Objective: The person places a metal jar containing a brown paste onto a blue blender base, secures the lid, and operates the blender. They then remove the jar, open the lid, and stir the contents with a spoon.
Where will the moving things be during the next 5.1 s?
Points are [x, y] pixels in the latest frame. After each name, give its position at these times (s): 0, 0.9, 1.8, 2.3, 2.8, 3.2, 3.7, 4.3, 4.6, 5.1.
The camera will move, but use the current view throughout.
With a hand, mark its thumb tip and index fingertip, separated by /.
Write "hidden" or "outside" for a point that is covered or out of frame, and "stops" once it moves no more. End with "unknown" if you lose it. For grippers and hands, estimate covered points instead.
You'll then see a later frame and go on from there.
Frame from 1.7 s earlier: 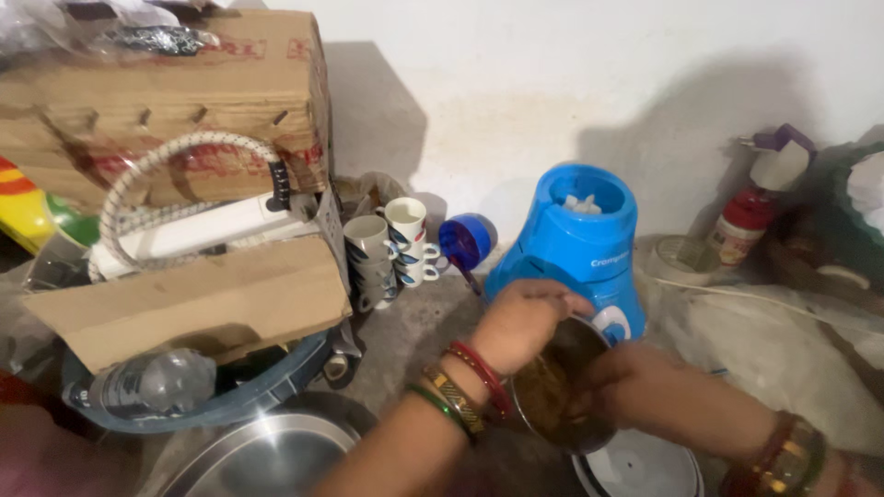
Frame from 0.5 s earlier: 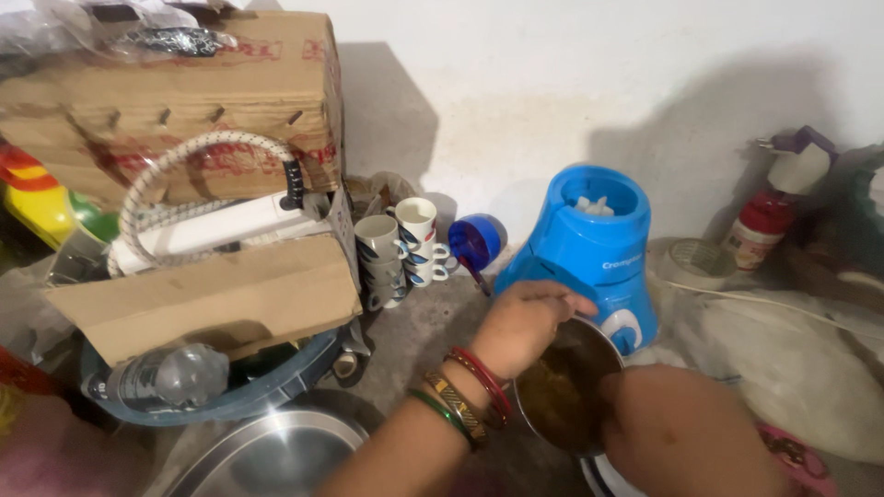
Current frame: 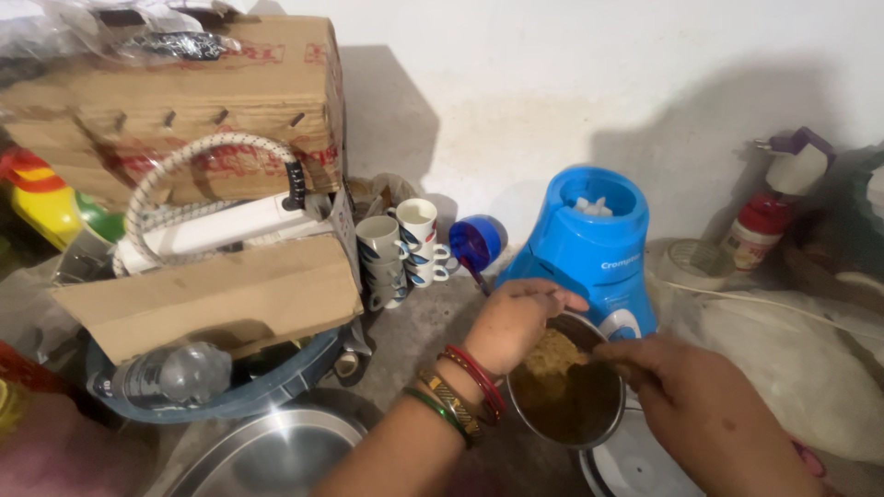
steel blender jar: [565, 382] [567, 386] [561, 387] [569, 388] [568, 384] [554, 397] [566, 389] [562, 380] stops
metal spoon: [597, 364] [570, 361] [572, 379] [572, 389] [575, 351] [579, 355] [583, 359] [587, 363] [577, 349] [584, 343]
right hand: [636, 375]/[606, 352] [651, 393]/[606, 367] [610, 397]/[612, 395] [604, 392]/[586, 386] [635, 382]/[599, 346] [585, 408]/[533, 367] [603, 415]/[589, 405] [648, 386]/[611, 364] [634, 378]/[614, 347] [661, 406]/[611, 354]

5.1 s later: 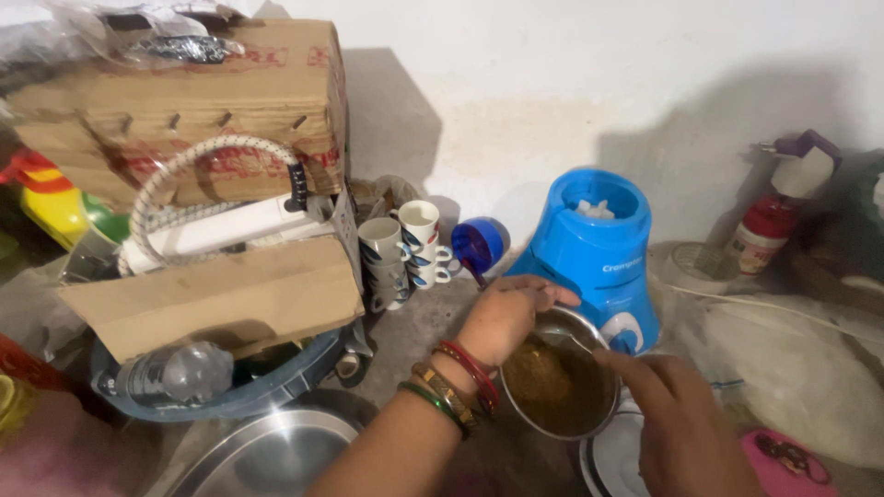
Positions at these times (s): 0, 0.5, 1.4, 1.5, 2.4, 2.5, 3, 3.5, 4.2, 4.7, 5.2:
steel blender jar: [559, 376] [560, 390] [546, 383] [548, 380] [541, 384] [538, 385] [545, 393] [548, 389] [540, 390] [536, 379] [508, 353]
white round jar lid: [617, 456] [617, 456] [617, 456] [617, 456] [617, 456] [617, 456] [617, 456] [617, 456] [617, 456] [617, 456] [642, 456]
metal spoon: [583, 344] [579, 419] hidden hidden [471, 496] stops
left hand: [547, 294]/[573, 301] [563, 308]/[590, 314] [544, 297]/[569, 306] [543, 295]/[569, 302] [550, 309]/[574, 315] [550, 307]/[576, 313] [548, 303]/[572, 308] [540, 301]/[564, 306] [526, 297]/[548, 301] [518, 295]/[546, 297] [462, 285]/[489, 283]
right hand: [661, 408]/[611, 355] [680, 467]/[627, 426] [749, 431]/[702, 405] [711, 452]/[672, 424] [552, 402]/[551, 399] [545, 406]/[544, 406] [540, 388]/[547, 379] [542, 376]/[558, 372] [554, 316]/[565, 352] [559, 362]/[545, 338] [661, 438]/[660, 408]

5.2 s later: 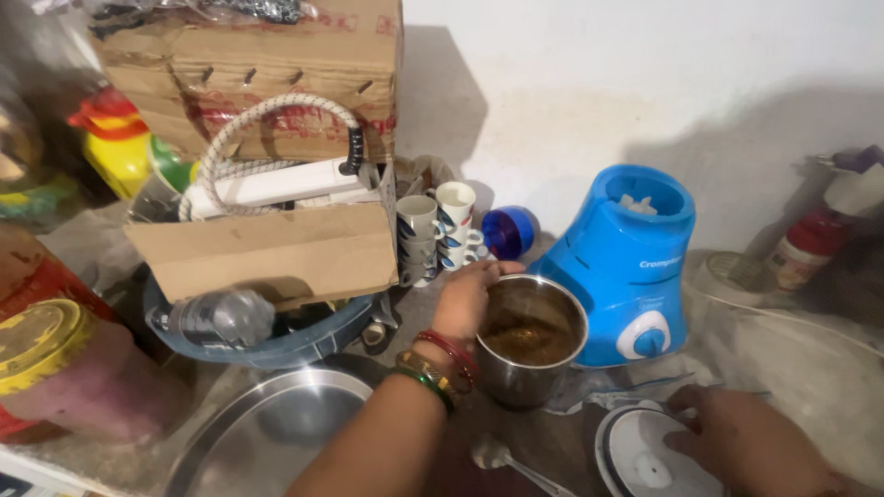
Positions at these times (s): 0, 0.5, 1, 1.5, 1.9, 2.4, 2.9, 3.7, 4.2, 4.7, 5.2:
steel blender jar: [530, 340] [527, 345] [522, 358] [519, 366] [520, 370] [521, 369] [521, 376] [530, 370] [529, 370] [530, 371] [552, 314]
white round jar lid: [658, 453] [589, 309] [507, 306] [517, 309] [524, 300] [520, 309] [526, 321] [533, 323] [537, 321] [542, 322] [605, 239]
left hand: [491, 269]/[517, 269] [492, 267]/[521, 267] [492, 249]/[516, 269] [495, 273]/[501, 280] [490, 278]/[491, 289] [489, 278]/[492, 293] [499, 269]/[498, 286] [520, 406]/[532, 302] [518, 398]/[504, 284] [519, 393]/[519, 286] [547, 343]/[530, 230]
right hand: [677, 439]/[678, 410] [654, 349]/[659, 311] [571, 372]/[559, 341] [499, 372]/[511, 260] [499, 368]/[511, 261] [499, 369]/[511, 265] [514, 399]/[522, 271] [535, 399]/[554, 296] [545, 384]/[560, 297] [539, 390]/[557, 293] [570, 333]/[617, 230]

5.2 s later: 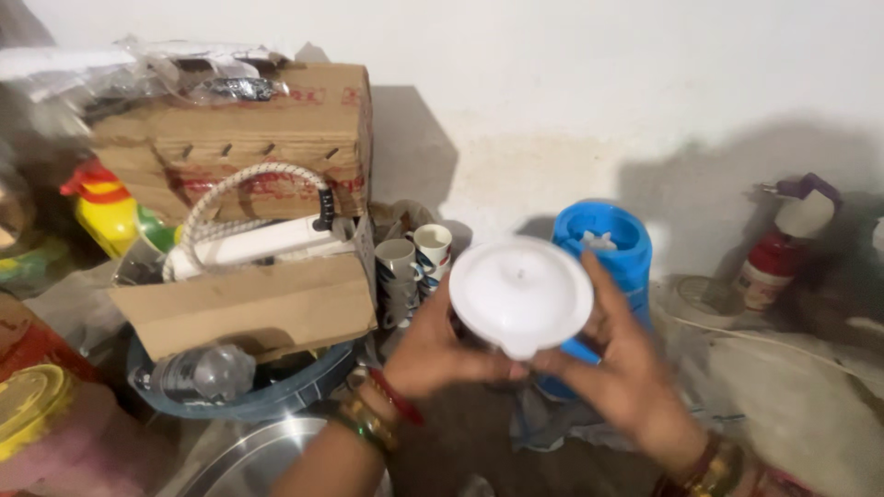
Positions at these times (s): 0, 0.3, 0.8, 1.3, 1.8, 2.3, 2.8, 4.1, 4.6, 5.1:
steel blender jar: [522, 345] [604, 217] [622, 174] [625, 181] [633, 202] [636, 193] [633, 198] stops
white round jar lid: [521, 290] [616, 147] [633, 109] [639, 118] [662, 123] [669, 128] [693, 129] [666, 119] stops
left hand: [515, 374]/[498, 267] [610, 233]/[560, 128] [652, 174]/[601, 116] [603, 146]/[576, 122] [713, 167]/[621, 141] [655, 187]/[684, 100] [696, 166]/[681, 118] [673, 164]/[683, 108] [673, 165]/[698, 114] [666, 167]/[702, 118]
right hand: [540, 362]/[579, 261] [614, 252]/[638, 156] [659, 188]/[668, 132] [636, 217]/[674, 166] [594, 251]/[634, 192] [592, 263]/[613, 213] [588, 263]/[615, 221] [592, 263]/[630, 226] [592, 265]/[622, 223] [593, 263]/[614, 217]

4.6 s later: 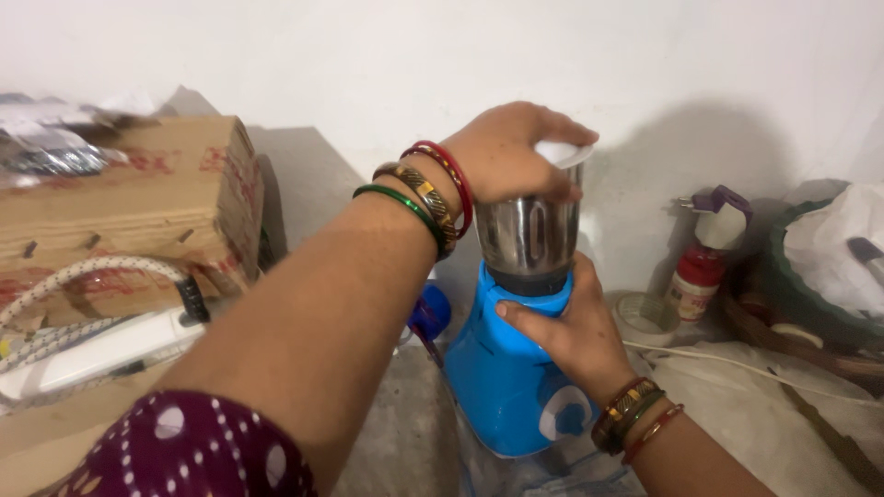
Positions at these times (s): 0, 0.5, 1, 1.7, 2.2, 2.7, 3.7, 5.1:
steel blender jar: [530, 231] [531, 230] [557, 249] [542, 230] [555, 235] [540, 232] [545, 247] [547, 226]
white round jar lid: [557, 152] [559, 153] [563, 156] [569, 162] [577, 157] [586, 152] [589, 168] [549, 162]
left hand: [570, 197]/[591, 138] [563, 199]/[596, 141] [594, 210]/[552, 168] [580, 229]/[619, 142] [607, 185]/[558, 174] [577, 194]/[575, 142] [600, 212]/[584, 143] [597, 215]/[444, 118]
right hand: [504, 308]/[535, 254] [503, 308]/[524, 250] [501, 305]/[520, 254] [512, 306]/[539, 251] [511, 304]/[543, 246] [510, 305]/[544, 243] [509, 310]/[555, 242] [508, 320]/[531, 248]

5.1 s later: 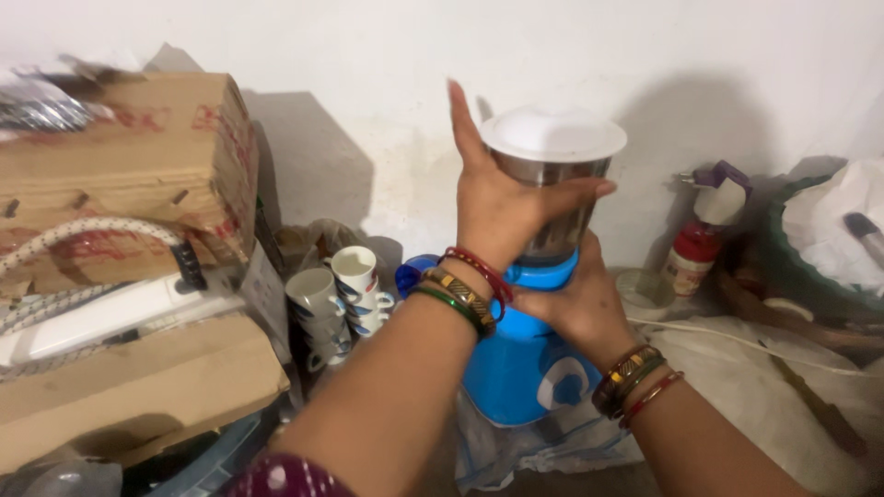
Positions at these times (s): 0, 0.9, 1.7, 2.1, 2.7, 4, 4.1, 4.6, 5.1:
steel blender jar: [550, 200] [540, 195] [560, 225] [544, 217] [563, 233] [548, 228] [548, 233] [545, 230] [553, 230]
white round jar lid: [554, 134] [544, 133] [597, 138] [582, 133] [596, 141] [583, 141] stops
left hand: [602, 188]/[446, 87] [576, 232]/[483, 141] [620, 199]/[551, 166] [588, 183]/[577, 105] [619, 165]/[569, 141] [612, 171]/[570, 103] [616, 190]/[575, 110] [607, 172]/[572, 110] [607, 184]/[552, 137]
right hand: [508, 295]/[530, 225] [509, 292]/[552, 227] [503, 296]/[547, 222] [500, 295]/[548, 224] [500, 299]/[553, 226] [489, 293]/[534, 233] [488, 293]/[537, 230] [491, 299]/[548, 228] [496, 297]/[548, 227]

